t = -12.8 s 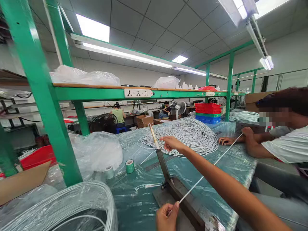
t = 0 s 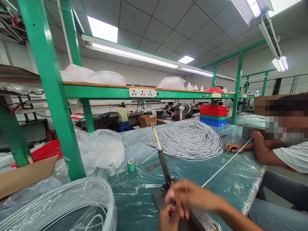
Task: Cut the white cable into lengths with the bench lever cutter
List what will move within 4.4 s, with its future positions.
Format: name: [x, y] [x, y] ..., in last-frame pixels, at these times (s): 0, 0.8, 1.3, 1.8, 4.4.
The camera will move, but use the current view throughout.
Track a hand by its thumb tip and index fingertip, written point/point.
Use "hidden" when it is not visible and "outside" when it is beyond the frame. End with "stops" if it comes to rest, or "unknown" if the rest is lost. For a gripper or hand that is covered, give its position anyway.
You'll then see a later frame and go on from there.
white cable: [214, 175] [202, 187] [206, 183] [210, 179] [198, 187]
bench cutter lever with pale handle: [160, 153] [162, 152] [174, 166] [196, 193] [161, 151]
right hand: [168, 184]/[169, 192] [159, 129]/[157, 137] unknown

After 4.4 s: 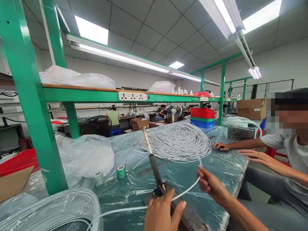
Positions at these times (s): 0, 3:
left hand: [178, 201]/[175, 192] [168, 207]/[166, 219]
right hand: [198, 167]/[202, 179] [149, 131]/[146, 141]

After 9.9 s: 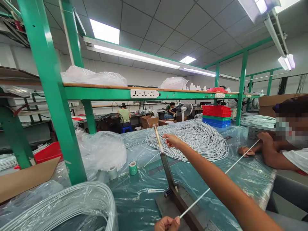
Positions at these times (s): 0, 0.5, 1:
bench cutter lever with pale handle: [163, 155] [166, 154] [198, 187]
right hand: [163, 133]/[162, 138] [165, 128]/[160, 139] [224, 191]/[211, 185]

